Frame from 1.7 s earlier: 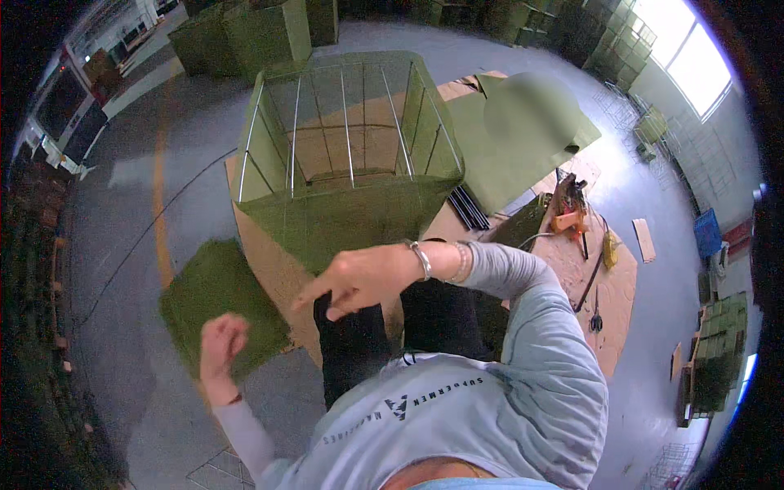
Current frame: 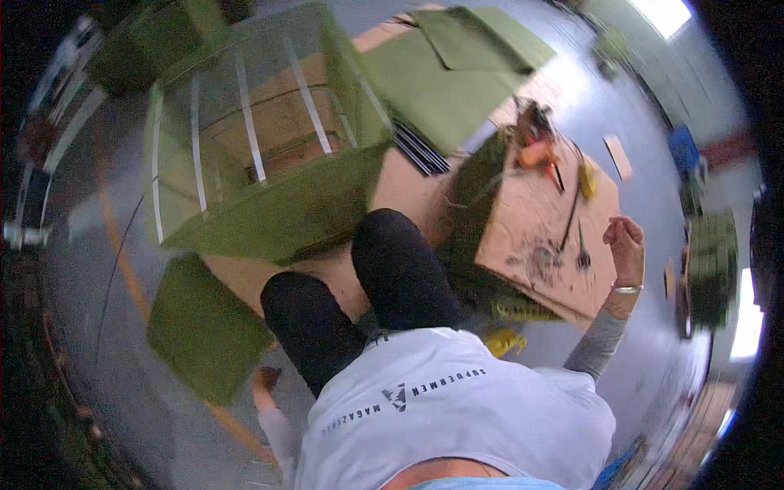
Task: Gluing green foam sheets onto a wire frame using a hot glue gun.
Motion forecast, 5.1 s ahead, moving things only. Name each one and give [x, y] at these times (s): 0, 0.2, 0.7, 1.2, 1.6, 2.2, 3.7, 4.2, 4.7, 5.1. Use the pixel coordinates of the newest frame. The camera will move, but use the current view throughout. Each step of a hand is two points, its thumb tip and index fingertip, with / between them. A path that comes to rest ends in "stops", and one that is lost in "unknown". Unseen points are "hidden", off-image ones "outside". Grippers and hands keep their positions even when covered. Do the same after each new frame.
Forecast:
wire frame box covered with green sheet: [263, 141] [263, 141] [263, 141] [263, 141] [263, 141] [273, 135] [252, 244] [258, 248] [268, 242] [268, 240]
orange hot glue gun: [535, 145] [535, 145] [535, 145] [535, 145] [569, 152] [517, 134] [361, 296] [357, 304] [363, 302] [379, 295]
left hand: [276, 370]/[274, 374] [268, 346]/[270, 348] [255, 266]/[250, 264] [270, 253]/[262, 248] [124, 189]/[122, 189] [203, 92]/[206, 95] [143, 180]/[159, 177] [151, 171]/[168, 170] [166, 148]/[185, 148] [164, 146]/[183, 148]
right hand: [625, 218]/[618, 214] [636, 319]/[633, 318] [560, 192]/[554, 193] [546, 159]/[540, 158] [566, 149]/[561, 143] [505, 137]/[501, 127] [368, 331]/[354, 320] [365, 338]/[353, 333] [367, 336]/[357, 331] [381, 333]/[370, 323]

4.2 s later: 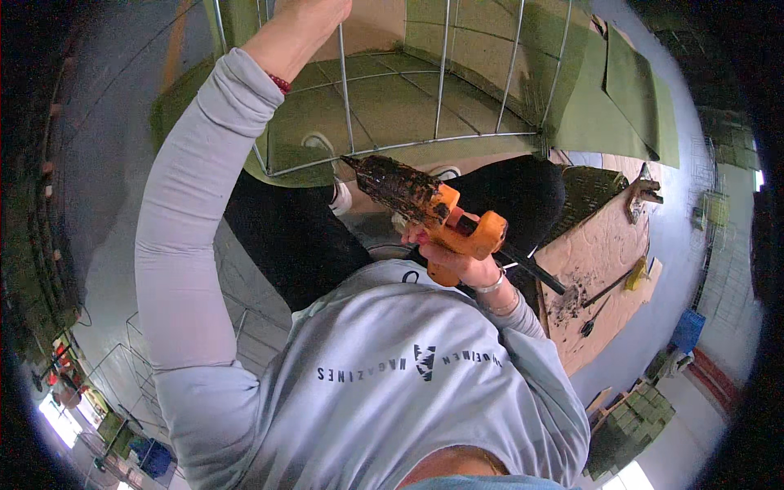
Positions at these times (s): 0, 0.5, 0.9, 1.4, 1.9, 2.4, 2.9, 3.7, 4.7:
wire frame box covered with green sheet: [392, 73] [410, 78] [411, 76] [412, 78] [415, 78] [415, 80] [416, 81] [420, 82] [424, 82]
orange hot glue gun: [436, 211] [443, 212] [451, 216] [449, 216] [463, 219] [480, 217] [470, 217] [448, 220] [488, 223]
right hand: [420, 251]/[410, 237] [421, 250]/[415, 237] [425, 253]/[423, 236] [423, 253]/[420, 244] [439, 253]/[436, 237] [455, 250]/[451, 235] [440, 250]/[439, 236] [420, 256]/[421, 245] [459, 250]/[464, 231]

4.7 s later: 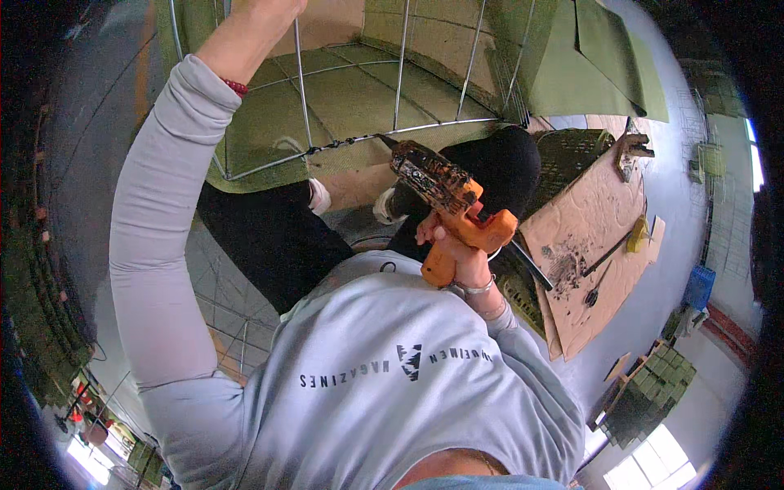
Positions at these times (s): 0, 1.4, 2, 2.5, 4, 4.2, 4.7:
orange hot glue gun: [456, 198] [471, 200] [467, 196] [477, 192] [490, 193] [487, 193] [464, 201]
right hand: [430, 232]/[433, 211] [448, 225]/[445, 207] [441, 223]/[440, 213] [452, 215]/[451, 208] [461, 212]/[462, 203] [459, 213]/[459, 205] [436, 227]/[441, 207]

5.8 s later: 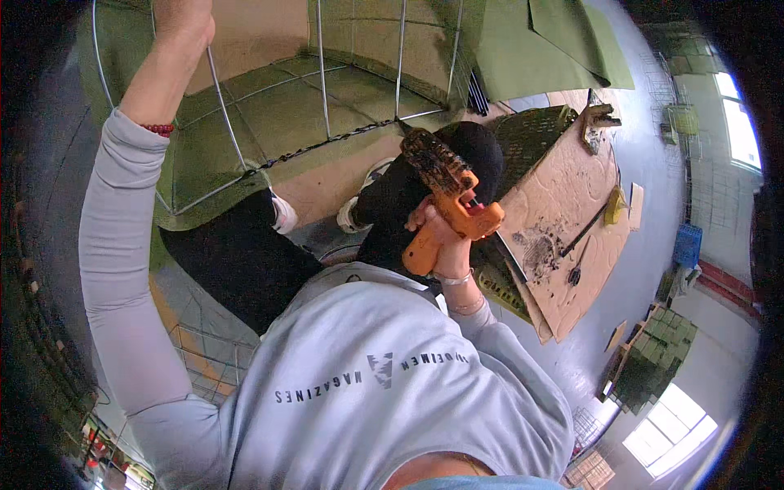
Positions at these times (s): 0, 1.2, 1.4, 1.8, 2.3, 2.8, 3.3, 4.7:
wire frame box covered with green sheet: [284, 80] [309, 42] [307, 42] [299, 55] [300, 52] outside outside [301, 27]
orange hot glue gun: [450, 185] [510, 141] [499, 153] [490, 170] [484, 172] [496, 161] [493, 164] [473, 176]
right hand: [427, 209]/[426, 202] [492, 153]/[490, 149] [480, 169]/[479, 162] [464, 188]/[469, 174] [461, 185]/[464, 176] [455, 177]/[458, 172] [462, 178]/[465, 173] [451, 187]/[453, 179]

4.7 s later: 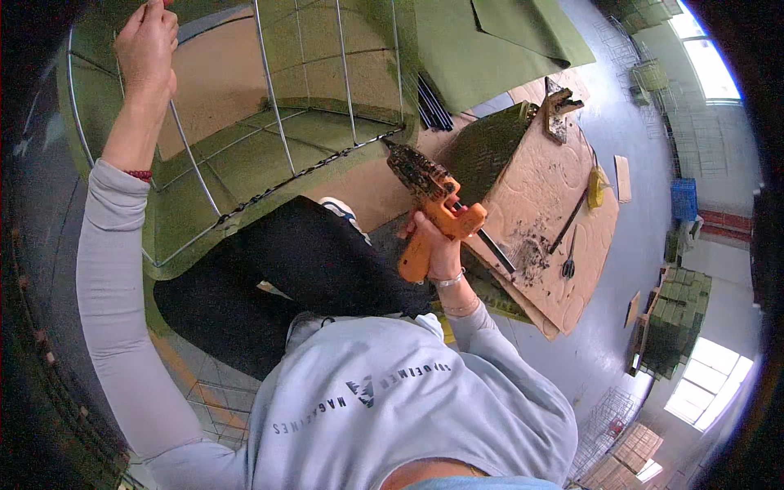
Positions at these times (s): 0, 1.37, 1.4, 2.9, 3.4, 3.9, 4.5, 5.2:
wire frame box covered with green sheet: [239, 104] [244, 104] [244, 104] [254, 109] [257, 116] [258, 121] stops
orange hot glue gun: [435, 200] [425, 204] [425, 205] [452, 194] [457, 193] [460, 178] [461, 178] [468, 168]
right hand: [416, 216]/[417, 207] [405, 227]/[405, 218] [404, 226]/[405, 217] [431, 210]/[438, 198] [439, 211]/[442, 202] [445, 200]/[444, 196] [443, 203]/[447, 193] [447, 194]/[450, 182]

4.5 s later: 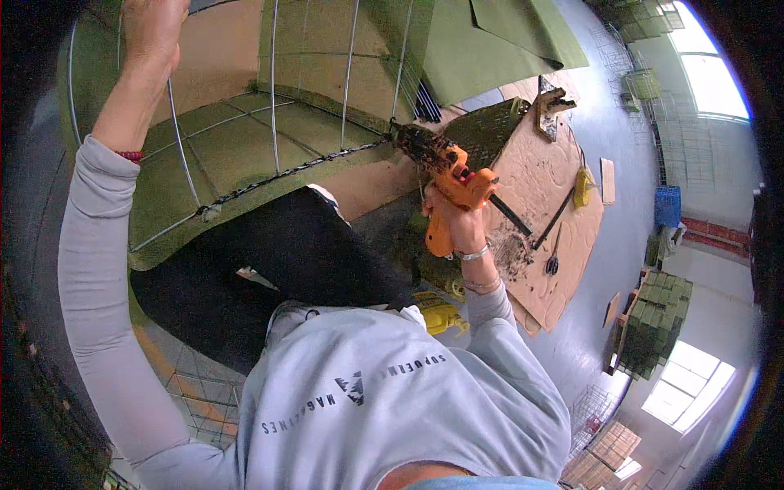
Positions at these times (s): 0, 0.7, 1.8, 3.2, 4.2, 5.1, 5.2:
orange hot glue gun: [448, 168] [456, 158] [456, 152] [461, 131] [463, 130] [465, 120] [466, 117]
right hand: [429, 192]/[433, 183] [434, 184]/[437, 172] [435, 181]/[439, 168] [441, 157]/[446, 144] [442, 154]/[446, 143] [442, 142]/[446, 133] [443, 136]/[446, 127]

